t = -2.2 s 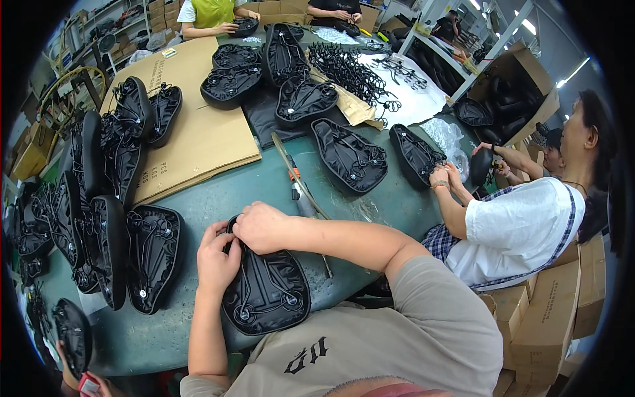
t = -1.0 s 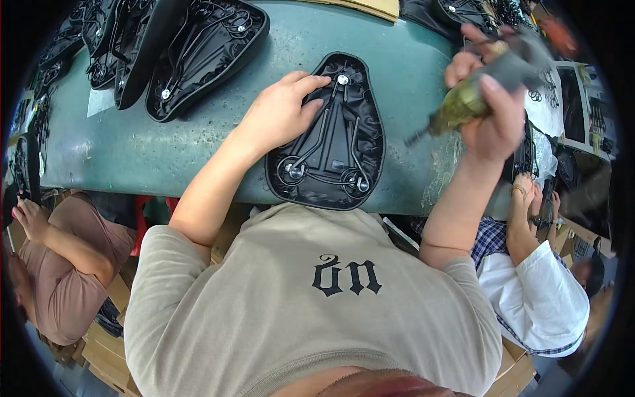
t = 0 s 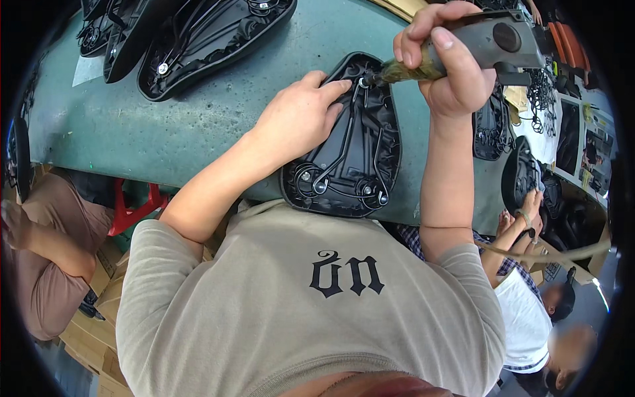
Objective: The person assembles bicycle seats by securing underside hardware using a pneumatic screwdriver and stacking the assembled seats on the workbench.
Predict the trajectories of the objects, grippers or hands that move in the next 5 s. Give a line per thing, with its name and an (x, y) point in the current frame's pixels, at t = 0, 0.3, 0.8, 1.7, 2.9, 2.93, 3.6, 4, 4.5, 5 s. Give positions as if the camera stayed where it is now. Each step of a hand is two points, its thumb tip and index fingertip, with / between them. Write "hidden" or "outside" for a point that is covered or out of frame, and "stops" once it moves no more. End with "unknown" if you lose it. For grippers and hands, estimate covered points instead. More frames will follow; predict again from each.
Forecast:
pneumatic screwdriver: (471, 48) (464, 41) (462, 43) (495, 160) (474, 207) (474, 203) (478, 157) (474, 161) (537, 246) (508, 135)
black bicycle seat: (344, 141) (343, 142) (349, 157) (348, 152) (341, 134) (343, 135) (97, 168) (19, 169) stops
black bicycle seat: (521, 177) (521, 177) (521, 177) (521, 177) (521, 177) (521, 177) (521, 177) (521, 177) (389, 72) (342, 150)
left hand: (339, 108)/(346, 86) (337, 107)/(343, 86) (330, 104)/(341, 79) (331, 106)/(349, 96) (333, 122)/(326, 95) (333, 122)/(324, 95) (85, 159)/(81, 177) (144, 46)/(117, 55) (367, 71)/(363, 58) (332, 118)/(329, 99)
right hand: (475, 64)/(474, 26) (429, 19)/(433, 6) (434, 23)/outside (475, 154)/(485, 129) (416, 179)/(439, 174) (415, 182)/(440, 171) (445, 142)/(463, 121) (427, 136)/(461, 116) (516, 230)/(543, 187) (487, 116)/(503, 87)

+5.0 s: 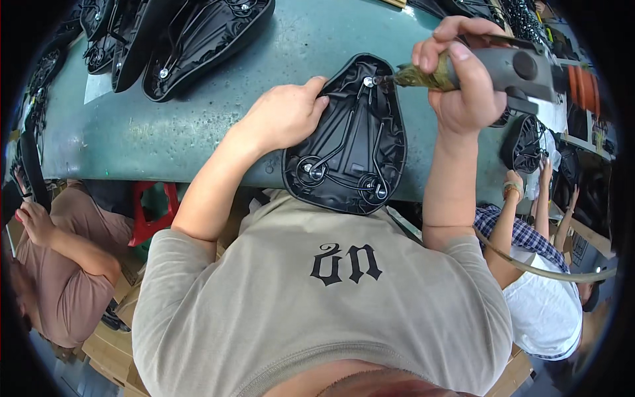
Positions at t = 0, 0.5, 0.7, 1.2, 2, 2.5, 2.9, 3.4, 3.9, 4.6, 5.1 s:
pneumatic screwdriver: (491, 71) (449, 28) (448, 33) (526, 126) (526, 134) (482, 127) (493, 131) (490, 81) (430, 99) (525, 149) (505, 121)
black bicycle seat: (347, 139) (347, 137) (348, 140) (341, 88) (333, 86) (325, 87) (327, 88) (149, 124) (97, 130) (105, 143) (105, 143)
black bicycle seat: (498, 83) (498, 83) (498, 83) (498, 83) (498, 83) (498, 83) (498, 83) (498, 83) (498, 83) (399, 88) (371, 93)
left hand: (324, 100)/(320, 84) (324, 104)/(321, 86) (322, 105)/(319, 87) (334, 73)/(357, 46) (340, 73)/(339, 57) (337, 88)/(333, 61) (337, 85)/(337, 58) (132, 167)/(112, 150) (96, 124)/(74, 142) (333, 120)/(344, 97) (338, 114)/(351, 94)
right hand: (462, 56)/(466, 22) (421, 19)/(417, 12) (433, 29)/(430, 5) (535, 129)/(541, 77) (546, 145)/(556, 93) (450, 110)/(469, 81) (456, 120)/(475, 92) (475, 70)/(478, 69) (412, 114)/(409, 98) (487, 133)/(500, 112) (447, 91)/(453, 82)

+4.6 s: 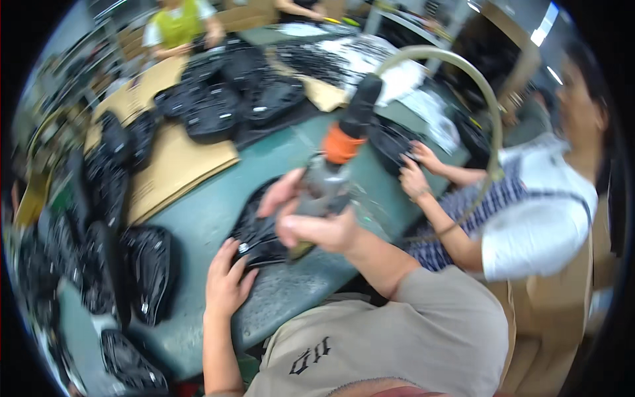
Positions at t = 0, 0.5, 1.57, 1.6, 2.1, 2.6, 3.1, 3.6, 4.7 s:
pneumatic screwdriver: (322, 189) (301, 189) (220, 208) (223, 215) (328, 223) (315, 234) (311, 225) (266, 211) (316, 154)
black bicycle seat: (266, 223) (257, 241) (272, 241) (270, 241) (252, 250) (250, 254) (240, 281) (240, 279) (103, 345)
left hand: (255, 274)/(247, 256) (255, 267)/(248, 251) (256, 269)/(244, 262) (254, 271)/(243, 263) (238, 261)/(221, 243) (247, 252)/(235, 233) (216, 275)/(224, 258) (218, 278)/(225, 256) (96, 346)/(92, 362)
right hand: (286, 219)/(282, 198) (253, 223)/(250, 216) (208, 228)/(196, 208) (213, 227)/(195, 209) (332, 223)/(302, 191) (292, 247)/(285, 228) (332, 212)/(285, 188) (260, 213)/(243, 207) (286, 170)/(284, 150)

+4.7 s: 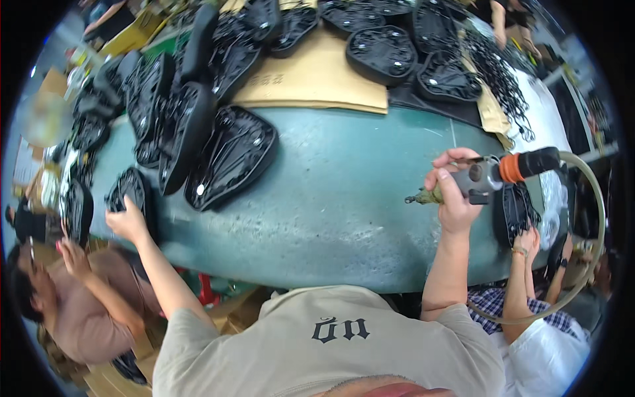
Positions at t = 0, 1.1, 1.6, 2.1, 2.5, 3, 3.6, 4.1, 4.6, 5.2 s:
pneumatic screwdriver: (474, 181) (489, 170) (386, 149) (356, 146) (341, 126) (465, 224) (435, 189) (425, 251) (392, 243) (492, 204)
black bicycle seat: (516, 213) (351, 233) (344, 236) (344, 236) (345, 254) (329, 226) (322, 225) (315, 215) (308, 215) (195, 261)
left hand: (123, 196)/(109, 208) (355, 304)/(363, 299) (365, 281)/(373, 258) (364, 275)/(371, 257) (353, 250)/(351, 239) (340, 203)/(330, 202) (341, 199)/(331, 201) (339, 200)/(318, 197) (334, 195)/(314, 192) (193, 271)/(177, 258)
right hand: (438, 170)/(450, 151) (451, 156)/(464, 133) (348, 149)/(358, 122) (322, 141)/(327, 128) (313, 159)/(317, 131) (464, 217)/(461, 173) (436, 180)/(422, 145) (417, 250)/(415, 204) (364, 237)/(372, 212) (478, 191)/(479, 169)

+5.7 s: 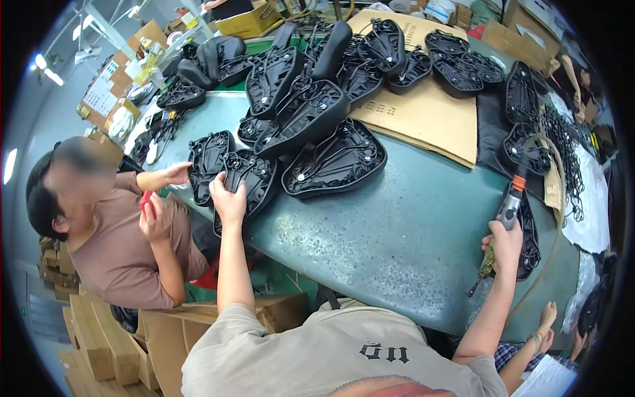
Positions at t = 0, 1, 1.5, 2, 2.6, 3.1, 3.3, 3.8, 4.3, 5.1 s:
pneumatic screwdriver: (507, 218) (495, 237) (462, 222) (479, 223) (526, 292) (495, 281) (494, 282) (505, 283) (491, 225) (487, 234)
black bicycle seat: (526, 238) (461, 237) (458, 241) (451, 251) (422, 242) (413, 242) (413, 242) (390, 253) stops
left hand: (240, 183)/(223, 173) (417, 267)/(426, 254) (418, 268)/(425, 254) (419, 264)/(426, 249) (370, 257)/(374, 242) (416, 244)/(423, 217) (417, 239)/(423, 217) (375, 235)/(396, 228) stops
right hand: (494, 223)/(499, 218) (488, 231)/(490, 202) (438, 223)/(449, 203) (438, 222)/(440, 212) (529, 297)/(535, 256) (476, 272)/(490, 246) (468, 271)/(478, 255) (520, 287)/(525, 245) (486, 218)/(485, 189) (491, 232)/(489, 198)

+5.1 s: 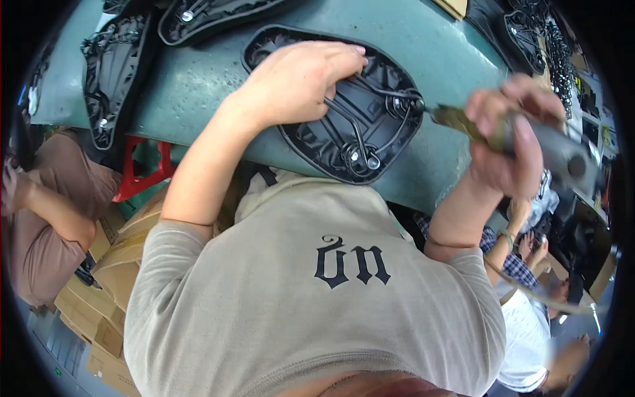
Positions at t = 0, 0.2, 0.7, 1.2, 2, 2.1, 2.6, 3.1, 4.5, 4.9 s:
pneumatic screwdriver: (531, 144) (562, 192) (512, 142) (537, 124) (515, 105) (509, 91) (515, 93) (529, 117) (547, 110) (534, 87)
black bicycle seat: hidden hidden hidden hidden hidden hidden hidden (549, 28) (419, 117) (417, 111)
right hand: (535, 143)/(551, 99) (563, 184)/(588, 157) (504, 131)/(518, 123) (517, 93)/(531, 92) (501, 84)/(521, 80) (502, 77)/(515, 69) (505, 77)/(522, 75) (516, 94)/(528, 94) (536, 76)/(544, 69) (544, 93)/(541, 66)

